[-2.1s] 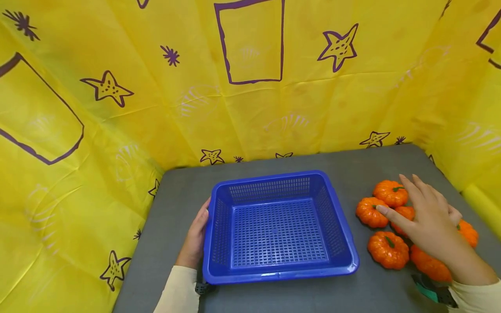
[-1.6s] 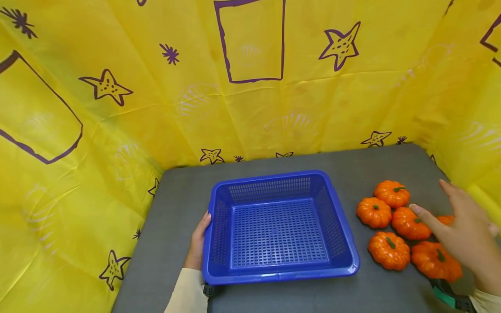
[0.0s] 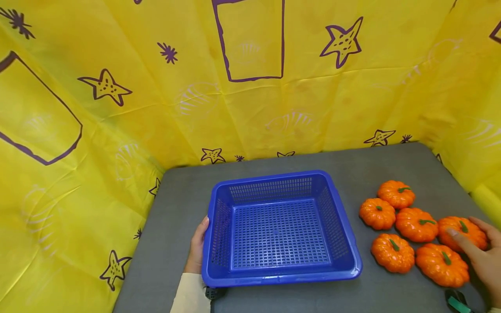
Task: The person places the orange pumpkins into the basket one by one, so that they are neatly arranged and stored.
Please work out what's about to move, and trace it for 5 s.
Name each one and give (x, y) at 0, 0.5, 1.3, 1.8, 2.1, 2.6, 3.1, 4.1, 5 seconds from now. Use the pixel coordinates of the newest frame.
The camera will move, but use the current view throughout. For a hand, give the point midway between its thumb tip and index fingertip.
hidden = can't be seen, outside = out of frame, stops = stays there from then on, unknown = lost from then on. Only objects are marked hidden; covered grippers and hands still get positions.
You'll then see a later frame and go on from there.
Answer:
small orange pumpkin: (462, 235) (463, 234) (468, 230) (467, 226) (465, 222) (454, 214) (430, 211) (400, 204) (341, 199)
right hand: (465, 222) (468, 222) (480, 218) (480, 214) (478, 211) (467, 203) (441, 200) (412, 197) (352, 197)

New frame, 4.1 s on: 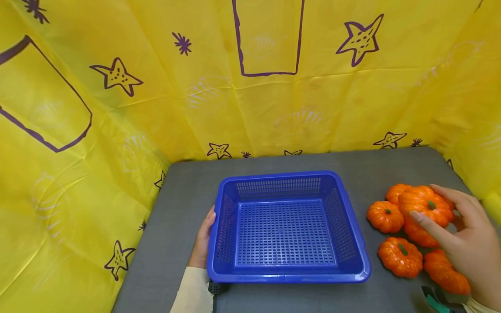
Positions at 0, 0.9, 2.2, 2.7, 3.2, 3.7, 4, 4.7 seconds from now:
small orange pumpkin: (426, 208) (369, 200) (314, 194) (295, 194) (278, 194) (263, 190) (253, 191) (245, 194)
right hand: (426, 202) (364, 199) (308, 195) (288, 195) (270, 195) (254, 192) (244, 192) (236, 193)

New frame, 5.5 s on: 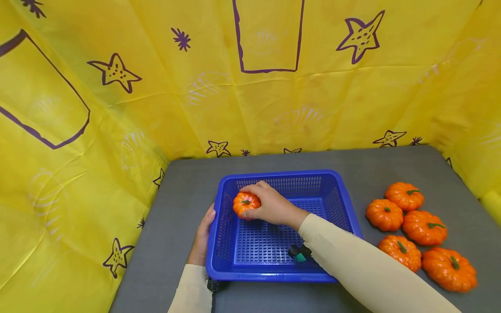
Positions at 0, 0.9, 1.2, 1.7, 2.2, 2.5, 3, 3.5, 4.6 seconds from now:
right hand: (237, 205) (242, 207) (243, 206) (243, 200) (245, 192) (247, 186) (253, 182) (266, 179) (285, 183)

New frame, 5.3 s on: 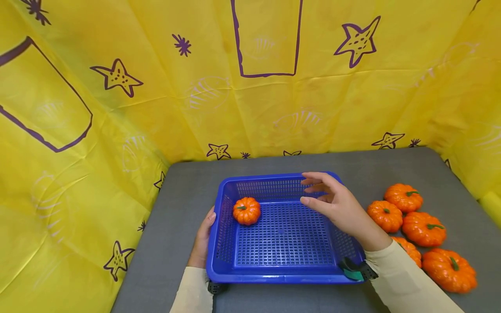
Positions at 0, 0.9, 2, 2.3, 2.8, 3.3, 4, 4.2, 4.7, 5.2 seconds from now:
right hand: (300, 188) (326, 187) (374, 195) (386, 198) (417, 205) (442, 209) (450, 232) (448, 237) (448, 249) (444, 250)

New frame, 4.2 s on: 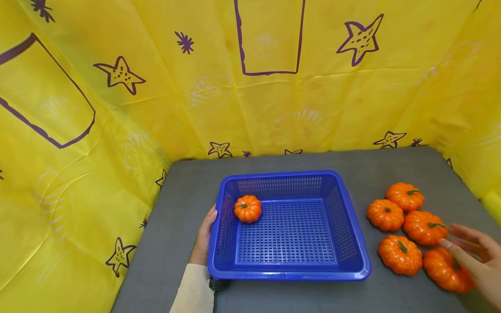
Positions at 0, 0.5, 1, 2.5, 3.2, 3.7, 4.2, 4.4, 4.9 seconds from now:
small orange pumpkin: (449, 270) (449, 270) (449, 271) (451, 259) (422, 241) (394, 234) (378, 231) (374, 230) (363, 227)
right hand: (449, 236) (448, 248) (444, 249) (457, 242) (427, 226) (401, 221) (386, 219) (380, 219) (369, 218)

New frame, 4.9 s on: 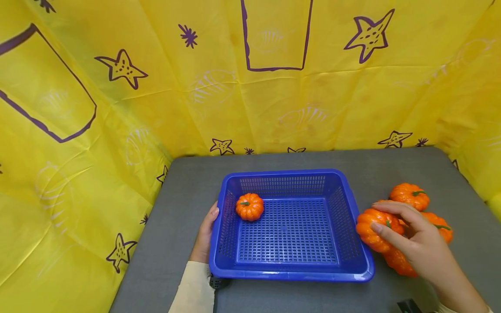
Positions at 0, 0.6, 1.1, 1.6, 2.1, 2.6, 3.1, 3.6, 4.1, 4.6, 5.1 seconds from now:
small orange pumpkin: (380, 230) (359, 231) (345, 234) (326, 240) (310, 242) (293, 242) (278, 245) (264, 247) (257, 249) (256, 249) (247, 249)
right hand: (374, 219) (352, 221) (335, 226) (315, 234) (297, 235) (279, 236) (265, 237) (253, 239) (245, 243) (245, 245) (248, 252)

